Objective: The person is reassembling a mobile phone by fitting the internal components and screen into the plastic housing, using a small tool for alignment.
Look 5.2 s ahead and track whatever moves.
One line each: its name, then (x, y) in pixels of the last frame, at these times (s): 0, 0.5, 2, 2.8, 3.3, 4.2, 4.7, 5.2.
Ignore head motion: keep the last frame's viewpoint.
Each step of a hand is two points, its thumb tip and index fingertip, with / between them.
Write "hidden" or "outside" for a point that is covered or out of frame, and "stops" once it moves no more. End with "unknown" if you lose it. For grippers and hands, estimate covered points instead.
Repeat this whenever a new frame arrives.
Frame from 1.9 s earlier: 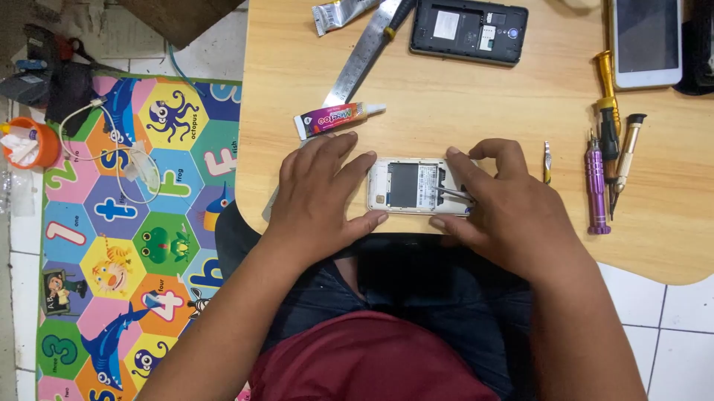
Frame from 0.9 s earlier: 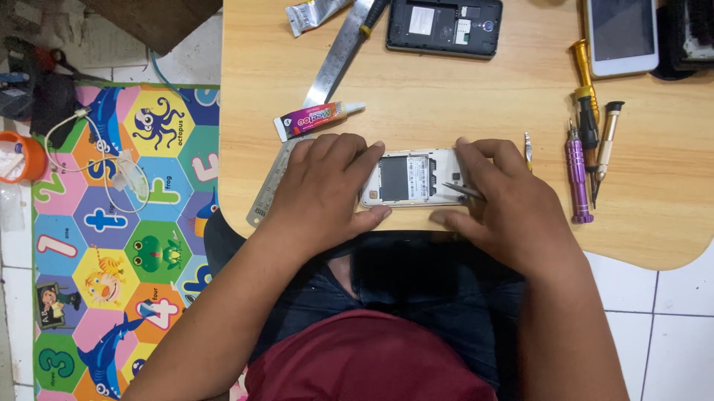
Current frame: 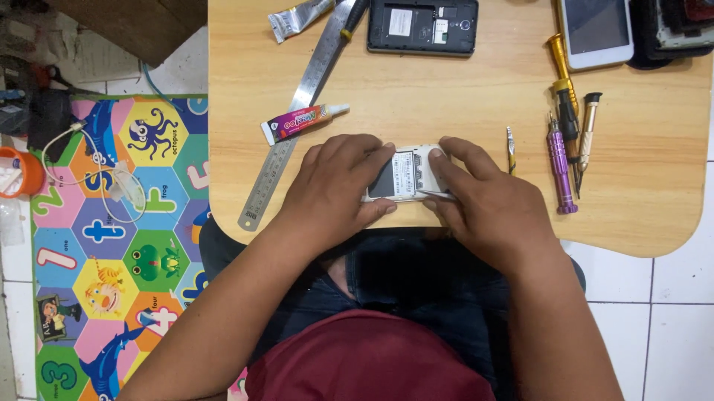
white phone with open back: (406, 174) (406, 175) (407, 173) (405, 184) (403, 188) (401, 186) (404, 201) (405, 241)
metal tweezers: (444, 196) (430, 195) (473, 184) (470, 193) stops
left hand: (388, 208)/(391, 147) (389, 210)/(392, 151) (388, 199)/(385, 150) (385, 211)/(384, 150) (382, 210)/(380, 150) (370, 199)/(362, 159) (363, 197)/(365, 178) (358, 251)/(355, 241)
right hand: (435, 201)/(437, 155) (438, 203)/(438, 162) (493, 143)/(488, 119) (431, 202)/(436, 158) (424, 204)/(424, 163) (426, 216)/(426, 159) (424, 219)/(437, 176) (438, 246)/(436, 227)

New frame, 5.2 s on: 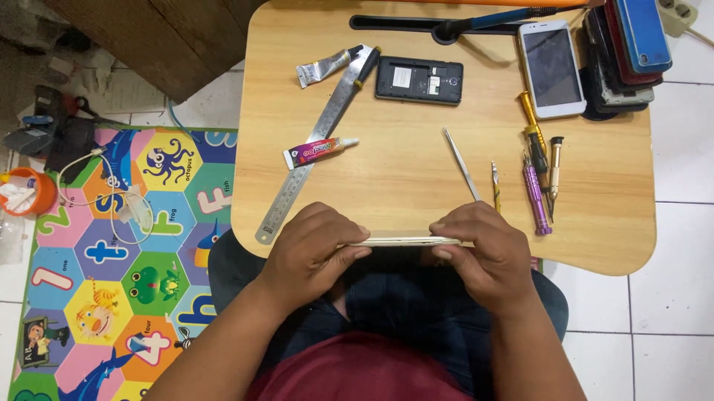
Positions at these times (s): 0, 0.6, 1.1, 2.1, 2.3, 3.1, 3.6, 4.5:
white phone with open back: (406, 239) (406, 245) (410, 251) (413, 250) (412, 252) (410, 237) (403, 227) (410, 257)
left hand: (369, 245)/(367, 237) (394, 243)/(392, 236) (397, 251)/(399, 240) (412, 256)/(413, 239) (413, 256)/(416, 239) (406, 230)/(413, 219) (363, 215)/(374, 206) (402, 270)/(392, 260)
right hand: (432, 246)/(430, 230) (419, 251)/(417, 238) (409, 260)/(408, 246) (413, 256)/(414, 238) (412, 255)/(415, 243) (424, 234)/(417, 227) (433, 233)/(428, 225) (418, 263)/(429, 260)

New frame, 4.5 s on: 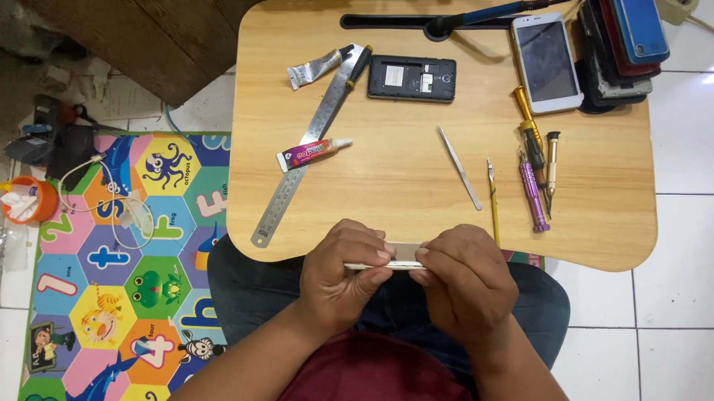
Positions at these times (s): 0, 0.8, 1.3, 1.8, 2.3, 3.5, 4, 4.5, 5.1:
white phone with open back: (402, 257) (403, 264) (394, 262) (391, 206) (391, 205) (421, 246) (422, 279) (434, 288) (437, 278)
left hand: (393, 271)/(383, 260) (399, 287)/(393, 270) (390, 283)/(378, 270) (378, 229)/(378, 220) (376, 224)/(376, 219) (400, 251)/(404, 236) (406, 282)/(409, 269) (430, 299)/(430, 283) (426, 285)/(428, 283)
right hand: (409, 263)/(421, 260) (406, 271)/(414, 274) (390, 278)/(407, 269) (407, 222)/(406, 214) (419, 219)/(416, 214) (441, 258)/(442, 233) (435, 293)/(438, 274) (447, 296)/(451, 285) (446, 285)/(450, 274)

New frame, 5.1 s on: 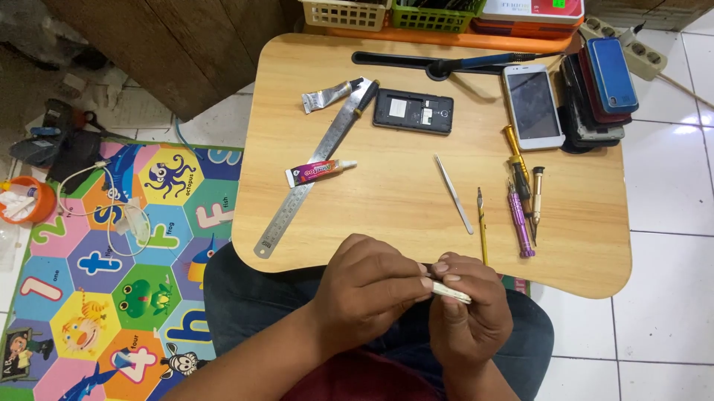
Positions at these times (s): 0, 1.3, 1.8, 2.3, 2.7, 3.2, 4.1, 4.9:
white phone with open back: (437, 287) (427, 296) (405, 282) (407, 288) (400, 277) (403, 279) (402, 242) (402, 232)
left hand: (427, 293)/(430, 290) (395, 305)/(392, 292) (386, 293)/(385, 278) (392, 301)/(385, 286) (360, 240)/(380, 230) (355, 264)/(374, 257) (380, 239)/(386, 231) (390, 240)/(391, 231)
right hand: (445, 295)/(449, 285) (486, 312)/(474, 299) (415, 296)/(420, 281) (413, 298)/(422, 292) (401, 301)/(405, 304) (454, 308)/(476, 251) (427, 251)/(430, 240) (404, 235)/(407, 230)

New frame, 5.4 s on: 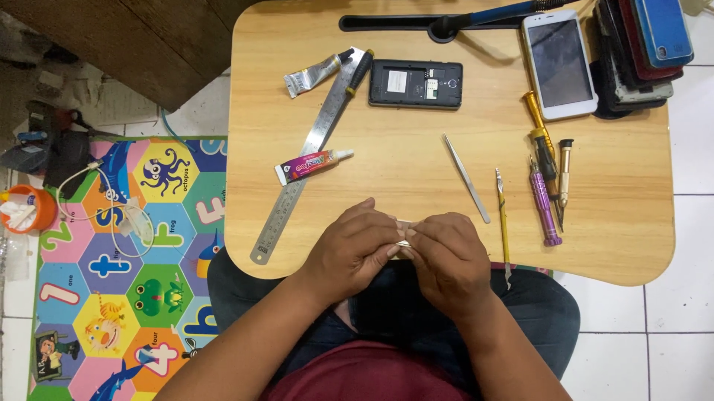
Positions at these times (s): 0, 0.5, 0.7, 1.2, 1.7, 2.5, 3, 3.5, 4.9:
metal tweezers: (467, 179) (467, 179) (467, 179) (466, 178) (475, 169) (585, 266) (500, 274) (489, 266) (435, 254)
right hand: (398, 240)/(403, 234) (396, 242)/(401, 234) (395, 241)/(400, 233) (470, 202)/(475, 184) (479, 189)/(475, 161) (526, 261)/(555, 249) (461, 269)/(473, 259) (456, 263)/(460, 261) (424, 269)/(426, 239)

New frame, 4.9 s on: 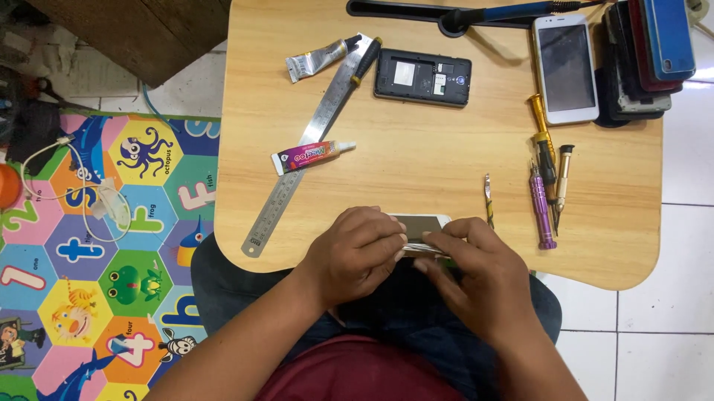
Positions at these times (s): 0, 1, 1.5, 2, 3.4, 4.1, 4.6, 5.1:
metal tweezers: (435, 252) (532, 232) (580, 317) (499, 308) (493, 296) (532, 285) (527, 271) (468, 255)
right hand: (423, 266)/(426, 236) (515, 255)/(564, 190) (549, 296)/(525, 272) (450, 281)/(468, 273) (449, 275)/(460, 264) (480, 267)/(498, 266) (484, 274)/(497, 269) (449, 250)/(450, 240)

